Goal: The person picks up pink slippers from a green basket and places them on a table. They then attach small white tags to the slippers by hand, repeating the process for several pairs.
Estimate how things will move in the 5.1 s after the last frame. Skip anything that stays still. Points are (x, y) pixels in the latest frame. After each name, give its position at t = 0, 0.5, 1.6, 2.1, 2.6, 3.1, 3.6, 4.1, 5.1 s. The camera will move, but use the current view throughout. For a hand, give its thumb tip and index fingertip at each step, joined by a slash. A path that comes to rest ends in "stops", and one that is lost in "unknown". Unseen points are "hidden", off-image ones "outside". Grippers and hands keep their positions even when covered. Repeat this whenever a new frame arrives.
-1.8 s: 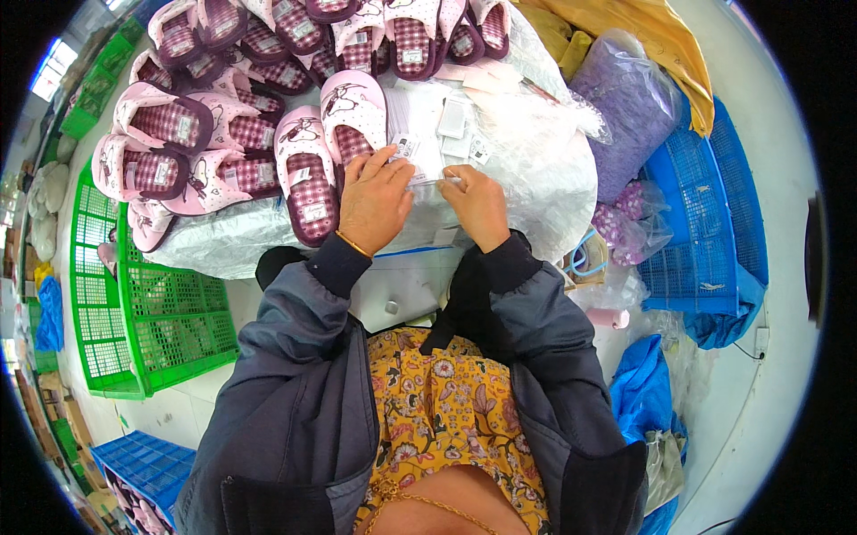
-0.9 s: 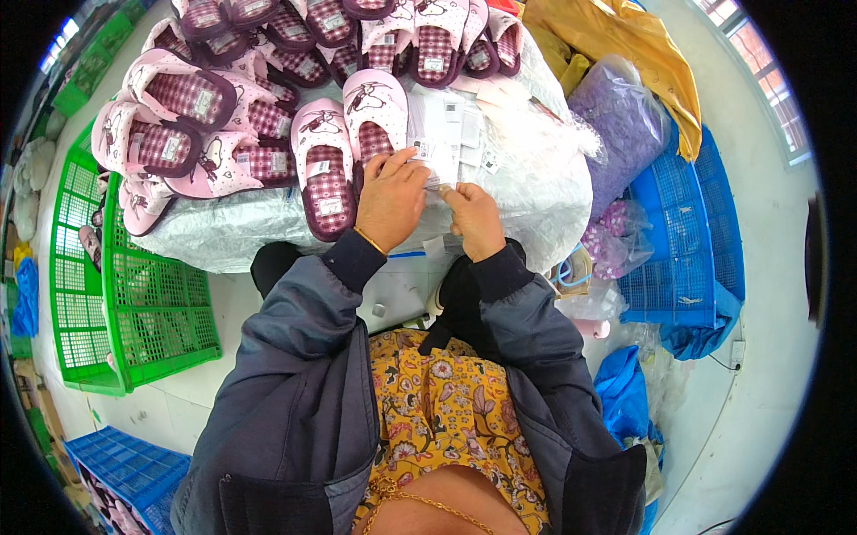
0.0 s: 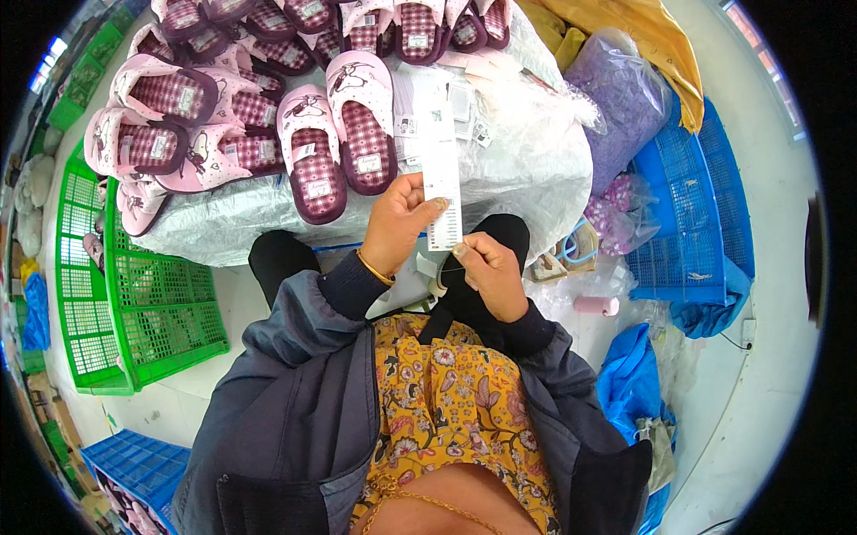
white printed tag with QR code: (442, 203) (461, 183) (408, 222) (408, 239) (416, 232) (414, 227) (420, 214) (422, 232) (448, 228)
pale pink tag on string fastener: (428, 267) (441, 288) hidden hidden hidden hidden (435, 263) (412, 266) (464, 252)
left hand: (441, 201)/(438, 181) (439, 230)/(445, 216) (410, 218)/(407, 217) (410, 219)/(424, 218) (417, 212)/(428, 210) (414, 213)/(420, 211) (418, 223)/(418, 212) (417, 233)/(422, 229) (456, 126)/(436, 110)
right hand: (460, 248)/(452, 248) (461, 227)/(466, 202) (435, 214)/(437, 209) (454, 197)/(445, 200) (468, 193)/(453, 181) (469, 196)/(459, 180) (431, 225)/(438, 206) (434, 237)/(441, 230) (468, 221)/(470, 211)

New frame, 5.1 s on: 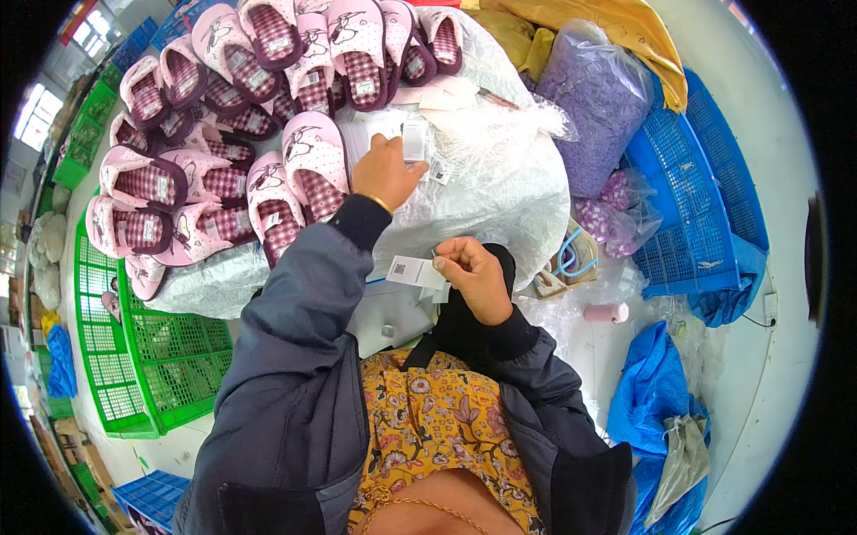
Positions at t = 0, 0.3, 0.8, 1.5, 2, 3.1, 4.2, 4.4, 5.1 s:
white printed tag with QR code: (415, 273) (429, 271) (420, 245) (423, 310) (413, 278) (403, 295) (435, 271) (436, 269) (410, 283)
white rectangular tag: (414, 140) (412, 143) (399, 202) (392, 263) (389, 252) (398, 293) (439, 279) (439, 279) (410, 285)
small white tag: (439, 174) (439, 174) (439, 174) (439, 174) (439, 174) (439, 174) (435, 161) (433, 174) (428, 235)
pale pink tag on string fastener: (437, 293) (436, 281) (435, 263) (439, 318) hidden hidden (437, 285) (434, 284) (418, 286)
left hand: (419, 165)/(397, 152) (414, 166)/(390, 156) (386, 235)/(375, 202) (382, 260)/(402, 236) (397, 250)/(392, 247) (399, 264)/(395, 263) (439, 166)/(436, 156) (434, 176)/(424, 172) (421, 240)/(413, 234)
right hand: (437, 261)/(439, 251) (450, 261)/(452, 253) (453, 234)/(450, 228) (428, 234)/(430, 226) (415, 251)/(419, 230) (412, 271)/(414, 254) (453, 254)/(453, 248) (457, 240)/(461, 227) (436, 243)/(439, 228)

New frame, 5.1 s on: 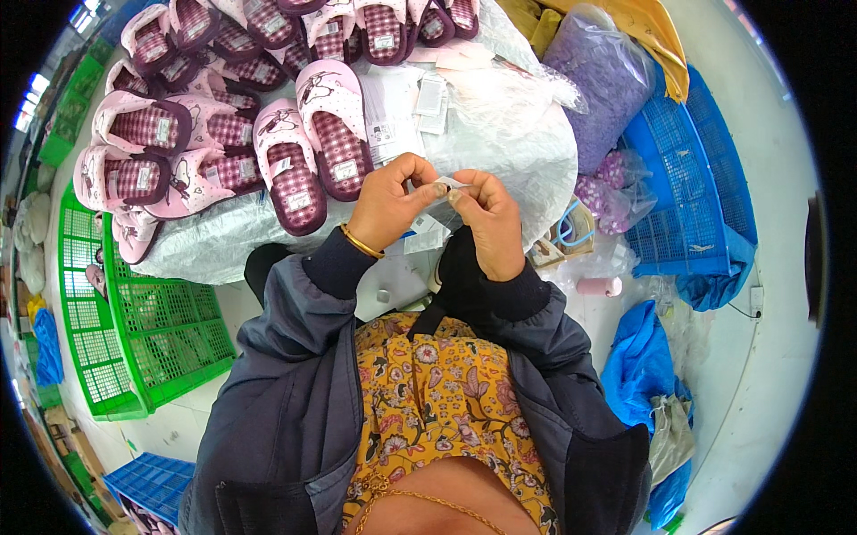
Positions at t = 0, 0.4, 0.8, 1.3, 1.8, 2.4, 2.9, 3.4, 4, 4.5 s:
pink slipper with plaid insole: (289, 167) (289, 167) (289, 167) (287, 174) (342, 174) (348, 178) (348, 178) (351, 178) (352, 178) (344, 175)
pink slipper with plaid insole: (335, 130) (335, 130) (335, 130) (334, 128) (378, 126) stops
white printed tag with QR code: (426, 235) (425, 239) (416, 243) (406, 243) (396, 242) hidden hidden hidden hidden hidden
white rectangular tag: (430, 234) (427, 239) (418, 243) (412, 249) (401, 245) hidden hidden hidden hidden hidden
small white tag: (449, 185) (432, 211) (424, 223) (407, 238) hidden hidden hidden hidden hidden hidden
pale pink tag on string fastener: (434, 238) (428, 244) (423, 249) (416, 255) (404, 259) (402, 244) (403, 241) (403, 242) (400, 241) (388, 238)
left hand: (440, 190)/(431, 184) (429, 206)/(429, 205) (423, 206)/(419, 202) (308, 137)/(319, 123) (352, 139)/(365, 124) (360, 134)/(363, 129) (357, 135)/(365, 129) (359, 133)/(367, 129) (367, 125)/(373, 116) (358, 112)/(360, 101)
right hand: (455, 194)/(456, 181) (438, 216)/(439, 210) (436, 213)/(438, 205) (422, 217)/(423, 215) (419, 176)/(417, 169) (387, 148)/(396, 133) (380, 149)/(390, 134) (377, 141)/(388, 129) (373, 138)/(385, 123) (373, 127)/(371, 122)

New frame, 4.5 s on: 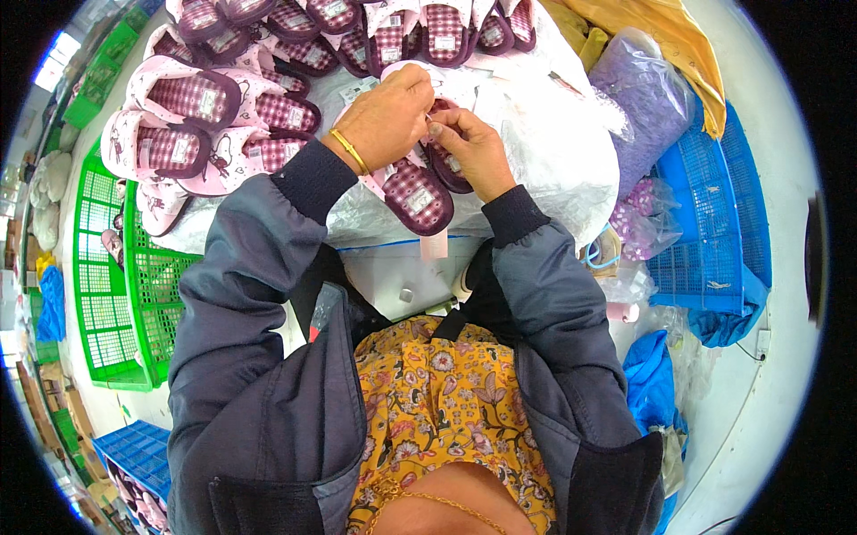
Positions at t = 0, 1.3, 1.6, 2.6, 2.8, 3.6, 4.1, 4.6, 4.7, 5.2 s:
pale pink tag on string fastener: (434, 243) (436, 238) (438, 238) (479, 228) (498, 178) (461, 167) (483, 149) (473, 175) (472, 177) (464, 167)
left hand: (421, 112)/(424, 101) (403, 162)/(414, 152) (409, 156)/(416, 149) (402, 140)/(398, 135) (405, 140)/(401, 138) (419, 146)/(418, 143) (421, 151)/(424, 143) (426, 155)/(430, 147) (428, 155)/(432, 148) (435, 157)/(440, 150)
right hand: (432, 129)/(429, 123) (434, 168)/(436, 148) (431, 165)/(433, 146) (477, 216)/(480, 212) (505, 189)/(512, 180) (466, 165)/(470, 144) (486, 145)/(487, 126) (478, 165)/(475, 152) (475, 170)/(473, 158) (471, 167)/(471, 158)

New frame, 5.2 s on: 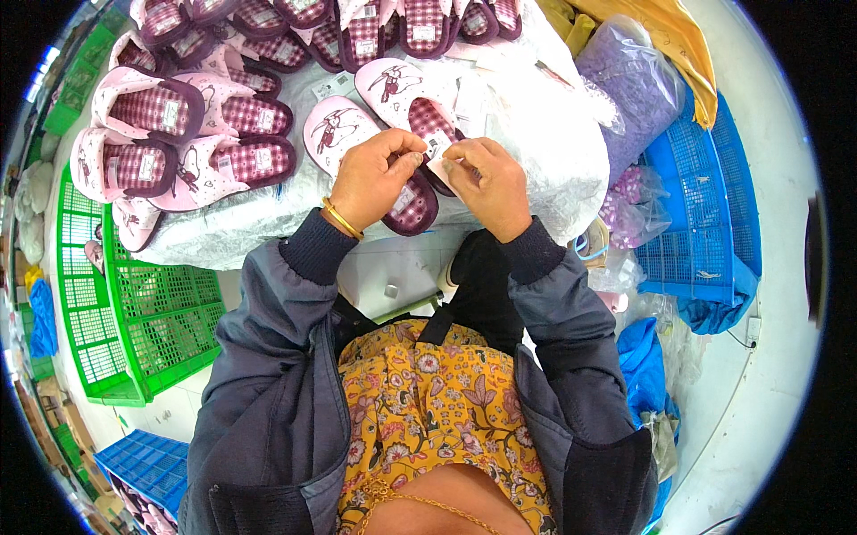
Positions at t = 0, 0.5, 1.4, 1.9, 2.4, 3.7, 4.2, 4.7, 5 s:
pink slipper with plaid insole: hidden hidden hidden hidden hidden outside (298, 32) (333, 164) (342, 157)
pink slipper with plaid insole: hidden hidden hidden hidden hidden outside outside (386, 123) (391, 125)
pale pink tag on string fastener: (446, 167) (450, 188) (447, 177) (443, 182) (447, 175) hidden hidden hidden hidden
left hand: (414, 157)/(420, 149) (418, 160)/(424, 152) (421, 159)/(426, 151) (423, 164)/(423, 155) (408, 155)/(408, 145) (340, 159)/(337, 154) (324, 157)/(312, 146) (140, 500)/(149, 506) outside
right hand: (453, 166)/(453, 157) (442, 164)/(448, 157) (448, 157)/(444, 147) (440, 167)/(437, 158) (439, 167)/(448, 162) outside (354, 5)/outside (356, 157)/(359, 109) (468, 68)/(473, 56)

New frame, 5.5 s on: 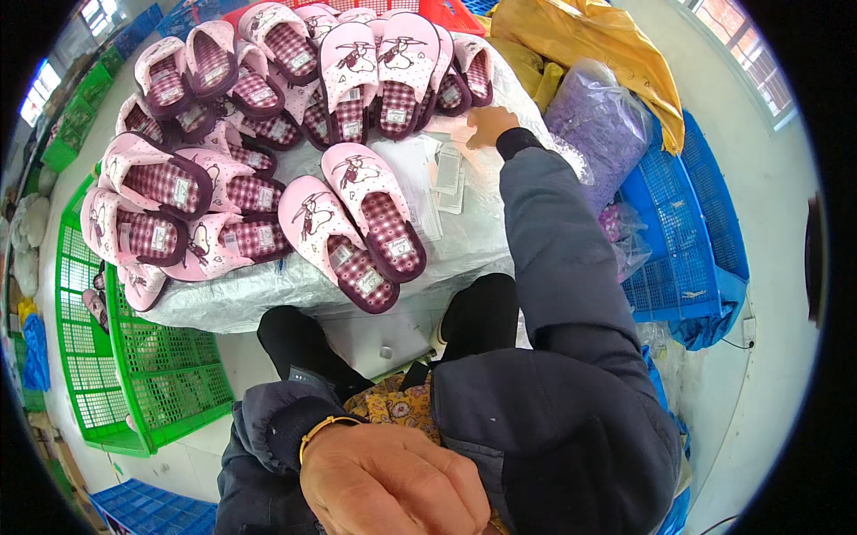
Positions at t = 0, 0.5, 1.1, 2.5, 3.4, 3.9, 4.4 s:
pale pink tag: (463, 132) (470, 112) (468, 218) (498, 154) (517, 190) (530, 205) (532, 274)
thin white string fastener: hidden hidden hidden (483, 177) (502, 259) (517, 297) (502, 328)
left hand: outside (461, 357)/(459, 311) (432, 189)/(422, 199) (454, 130)/(458, 136) (489, 160)/(490, 158) (493, 177)/(490, 174) (496, 261)/(494, 251)
right hand: (473, 148)/(473, 123) (463, 123)/(466, 104) (454, 198)/(456, 196) (473, 198)/(471, 190) (495, 267)/(499, 255) (525, 286)/(523, 275) (505, 267)/(513, 242)

